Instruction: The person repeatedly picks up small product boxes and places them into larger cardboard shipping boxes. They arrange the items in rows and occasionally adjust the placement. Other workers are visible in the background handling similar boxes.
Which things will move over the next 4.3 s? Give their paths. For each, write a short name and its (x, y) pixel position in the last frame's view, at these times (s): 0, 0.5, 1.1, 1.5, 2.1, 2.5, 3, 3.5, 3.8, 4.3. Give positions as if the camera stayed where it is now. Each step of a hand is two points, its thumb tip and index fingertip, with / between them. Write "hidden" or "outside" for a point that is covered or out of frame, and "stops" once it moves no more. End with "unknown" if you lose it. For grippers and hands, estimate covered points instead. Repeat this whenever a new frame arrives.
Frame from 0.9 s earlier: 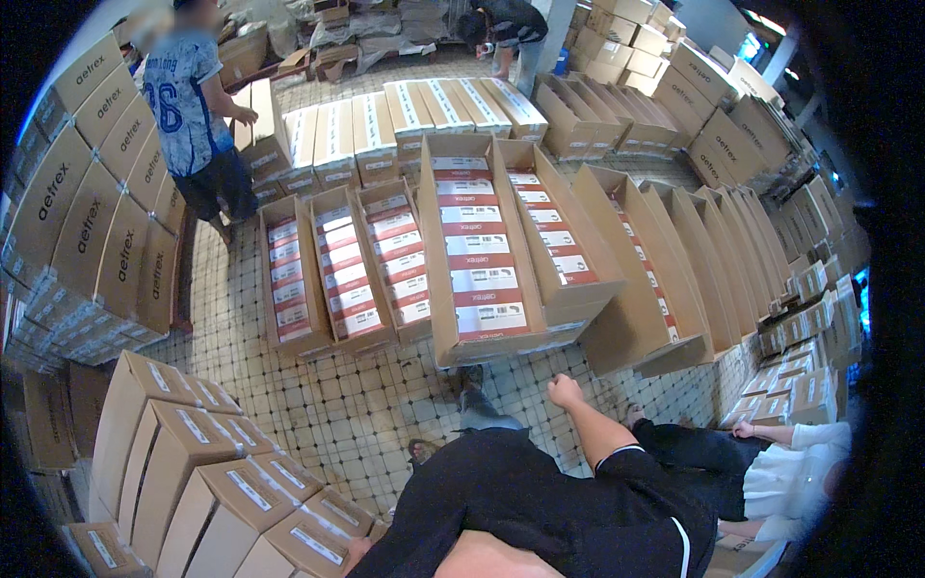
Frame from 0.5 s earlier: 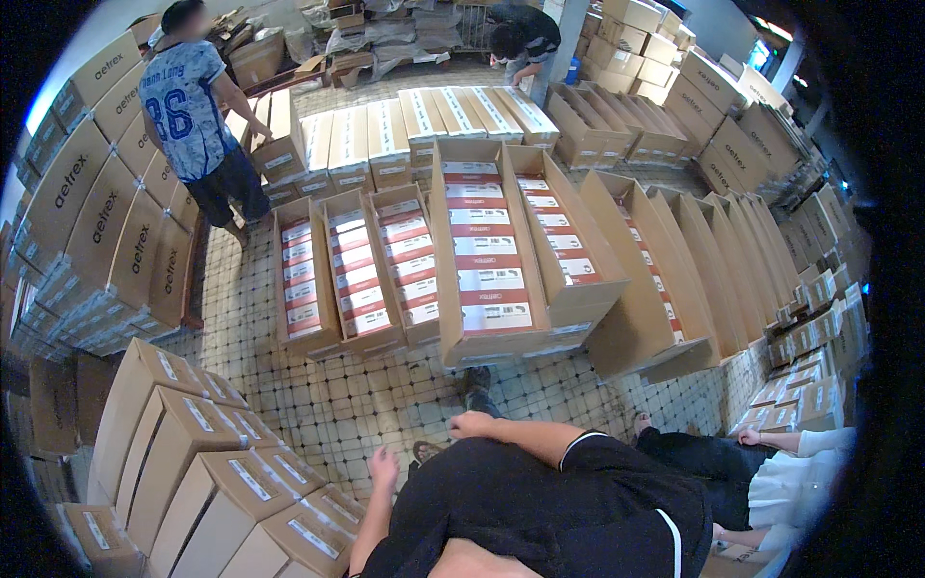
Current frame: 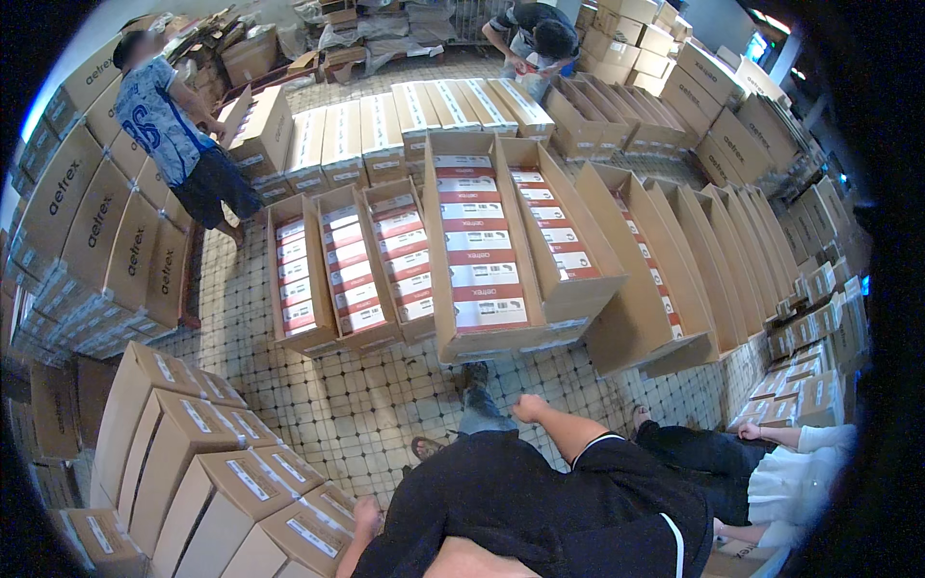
left hand: (375, 498)/(377, 500) (392, 465)/(386, 460) (378, 505)/(378, 508) (386, 434)/(381, 429) (412, 416)/(401, 416) (373, 433)/(368, 432) (309, 486)/(310, 486) (286, 460)/(291, 458) (247, 411)/(251, 412) (188, 361)/(192, 365)
right hand: (511, 408)/(515, 408) (469, 416)/(471, 413) (503, 422)/(509, 421) (506, 398)/(512, 398) (522, 382)/(526, 384) (487, 394)/(495, 394) (344, 354)/(353, 349) (404, 392)/(418, 387) (322, 357)/(333, 358) (251, 284)/(262, 287)

